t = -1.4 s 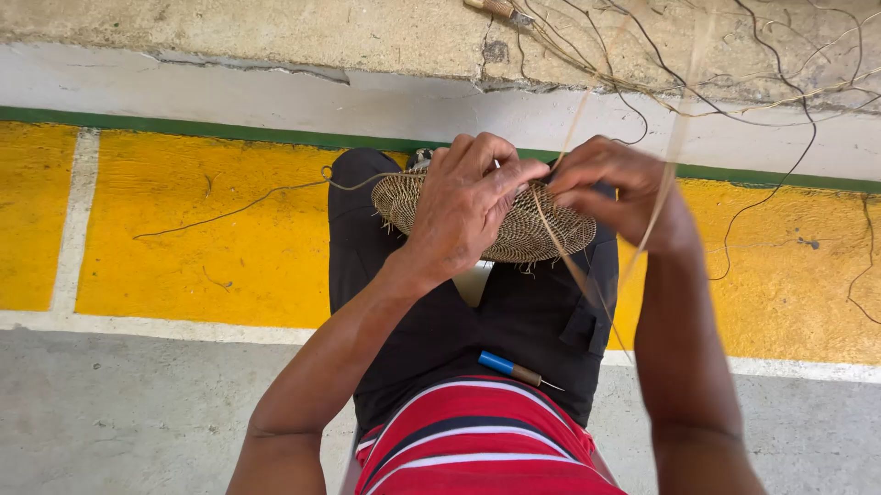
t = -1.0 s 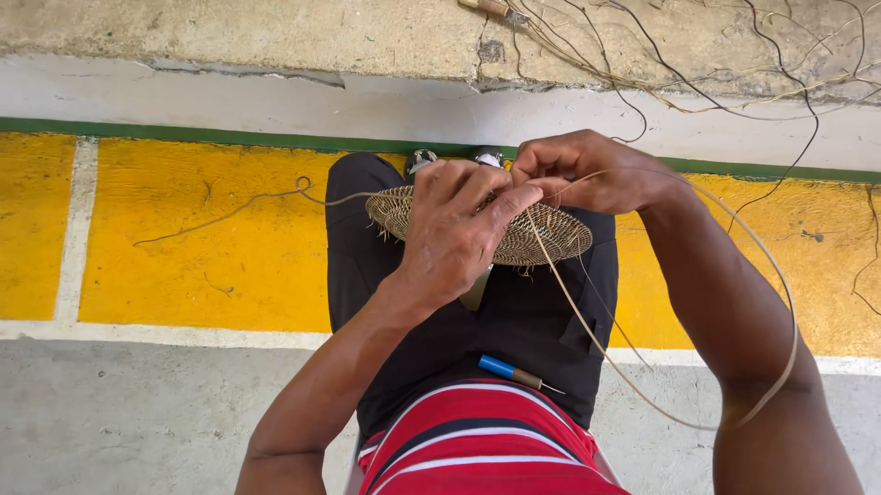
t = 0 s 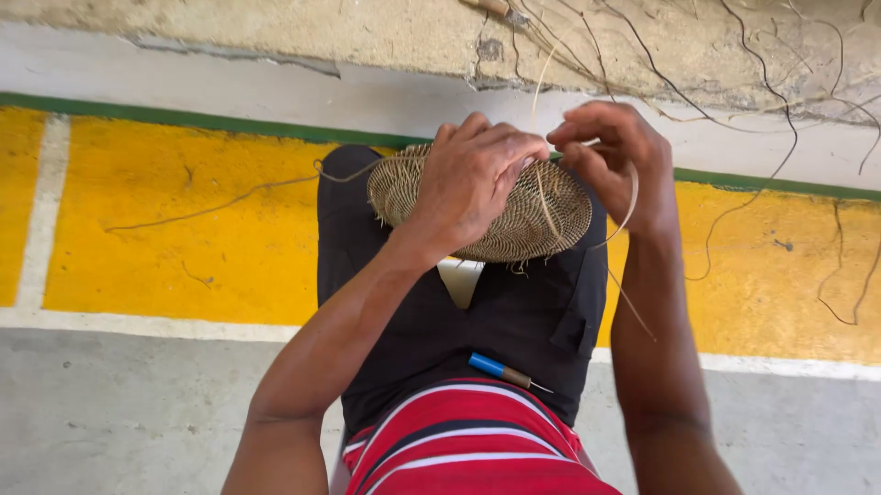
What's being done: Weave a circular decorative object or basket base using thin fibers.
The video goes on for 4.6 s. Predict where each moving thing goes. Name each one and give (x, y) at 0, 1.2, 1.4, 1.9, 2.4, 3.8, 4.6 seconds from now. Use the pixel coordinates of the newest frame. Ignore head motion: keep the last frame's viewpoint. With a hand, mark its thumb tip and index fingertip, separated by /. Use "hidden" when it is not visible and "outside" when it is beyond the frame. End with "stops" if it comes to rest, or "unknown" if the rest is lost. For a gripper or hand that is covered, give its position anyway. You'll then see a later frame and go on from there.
long pale weaving fiber strand: (551, 220) (541, 110) (559, 189) (567, 149) (574, 116) (612, 183) (604, 206)
left hand: (529, 162)/(543, 153) (531, 174)/(548, 160) (532, 172)/(548, 157) (539, 190)/(552, 179) (527, 154)/(541, 154) (526, 156)/(521, 148) (525, 172)/(522, 162)
right hand: (566, 141)/(573, 116) (563, 17)/(548, 26) (563, 103)/(548, 102) unknown

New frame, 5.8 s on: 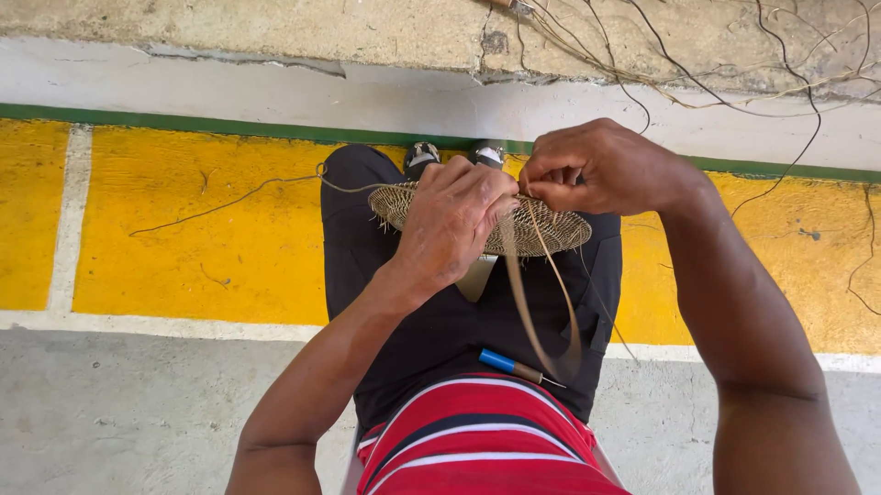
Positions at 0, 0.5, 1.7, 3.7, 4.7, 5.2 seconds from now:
long pale weaving fiber strand: (567, 302) (560, 293) (542, 316) hidden (559, 258) (554, 190)
left hand: (519, 209)/(511, 192) (519, 212)/(514, 196) (520, 206)/(516, 192) (517, 190)/(542, 175) (522, 191)/(547, 175) (517, 216)/(544, 202)

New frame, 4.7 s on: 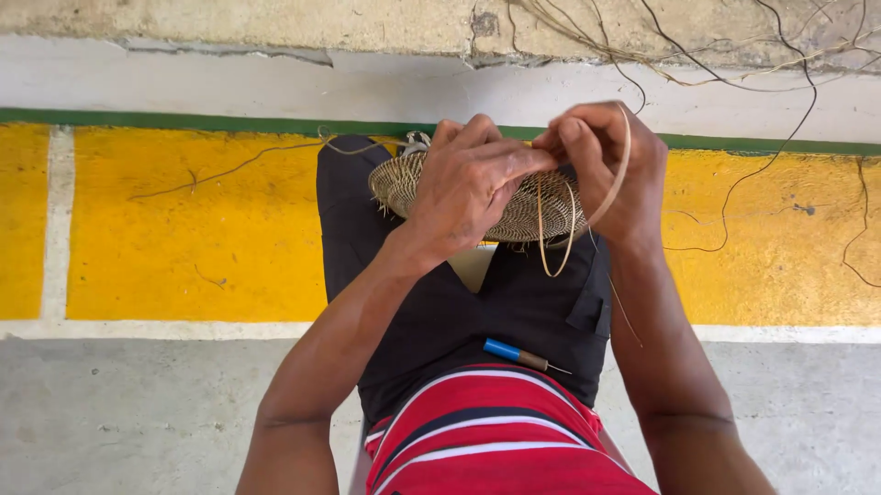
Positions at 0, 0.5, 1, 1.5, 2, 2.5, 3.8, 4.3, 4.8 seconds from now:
round woven fiber basket base: (479, 195) (492, 212) (480, 194) (477, 192) (476, 188) (477, 189) (485, 203) (490, 213) (489, 206)
long pale weaving fiber strand: (567, 247) (560, 177) (553, 108) (522, 78) (537, 74) (549, 73) (551, 222) (559, 315) (596, 333)
left hand: (528, 180)/(553, 162) (523, 206)/(551, 190) (523, 152)/(524, 148) (525, 136)/(521, 140) (519, 156)/(526, 142) (513, 155)/(528, 136) (516, 173)/(537, 150) (507, 212)/(534, 186) (511, 200)/(539, 175)

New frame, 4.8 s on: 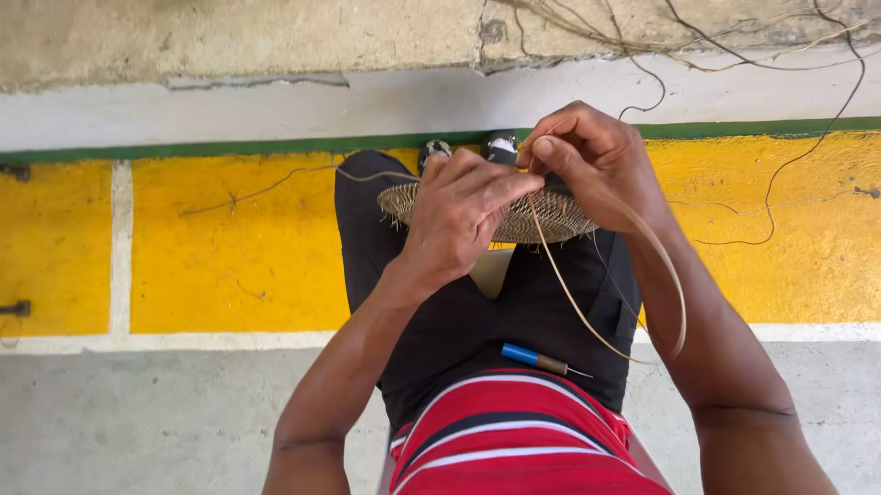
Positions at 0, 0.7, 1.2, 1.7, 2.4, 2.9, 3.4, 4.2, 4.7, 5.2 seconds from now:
long pale weaving fiber strand: (606, 337) (572, 273) (563, 187) (552, 74) (531, 74) (505, 73) (510, 75) (508, 68) (513, 75) (573, 127)
left hand: (513, 206)/(537, 180) (520, 198)/(543, 176) (516, 203)/(543, 188) (520, 159)/(533, 141) (527, 149)/(525, 144) (502, 155)/(501, 142) (505, 163)/(507, 141) (508, 167)/(501, 156) (510, 169)/(503, 160) (510, 185)/(498, 171)
right hand: (537, 144)/(528, 143) (561, 128)/(552, 138) unknown

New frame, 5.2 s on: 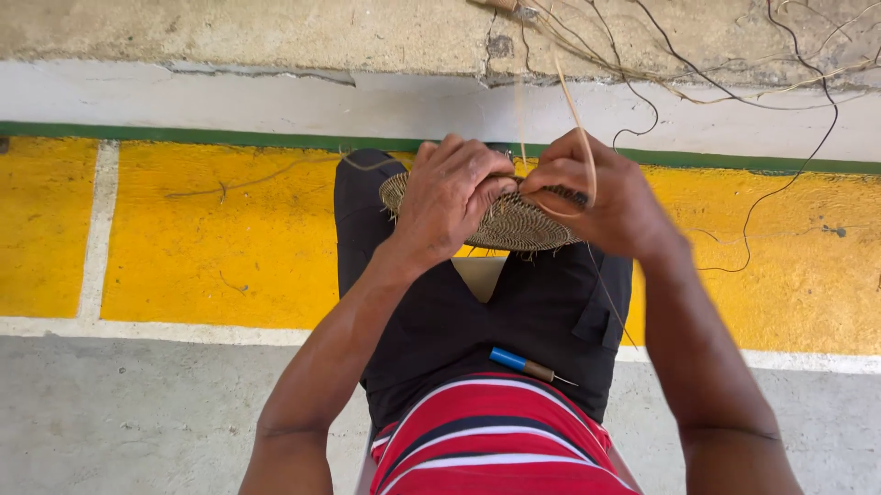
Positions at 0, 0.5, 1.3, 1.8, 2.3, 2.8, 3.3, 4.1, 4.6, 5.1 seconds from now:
long pale weaving fiber strand: (581, 135) (603, 328) (602, 318) (586, 300) (620, 300) (591, 325) (588, 288) (613, 155) hidden hidden
left hand: (517, 186)/(506, 171) (516, 212)/(509, 196) (532, 223)/(530, 208) (528, 217)/(532, 208) (549, 209)/(544, 196) (532, 226)/(532, 209) (533, 216)/(533, 199) (536, 184)/(535, 175) (534, 206)/(543, 195) (527, 179)/(510, 162)
right hand: (539, 189)/(543, 178) (535, 203)/(522, 191) (547, 215)/(527, 202) (587, 96)/(583, 95) (558, 190)/(544, 180) (547, 216)/(545, 207) (547, 175)/(538, 169) (554, 113)/(543, 119) unknown

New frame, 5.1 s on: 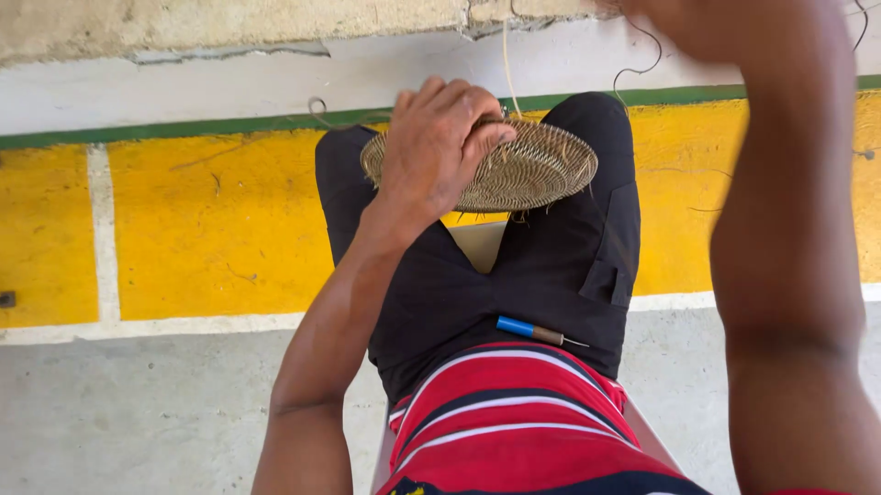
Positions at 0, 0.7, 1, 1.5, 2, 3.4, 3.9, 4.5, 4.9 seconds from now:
blue-handled awl: (533, 331) (527, 327) (596, 228) (572, 221) (542, 189) (533, 191) stops
left hand: (515, 137)/(494, 120) (519, 140)/(497, 117) (515, 156)/(496, 133) (512, 158)/(495, 134) (511, 152)/(500, 131) (509, 157)/(492, 137) (510, 168)/(497, 154) (505, 165)/(490, 145) (505, 161)/(487, 143)

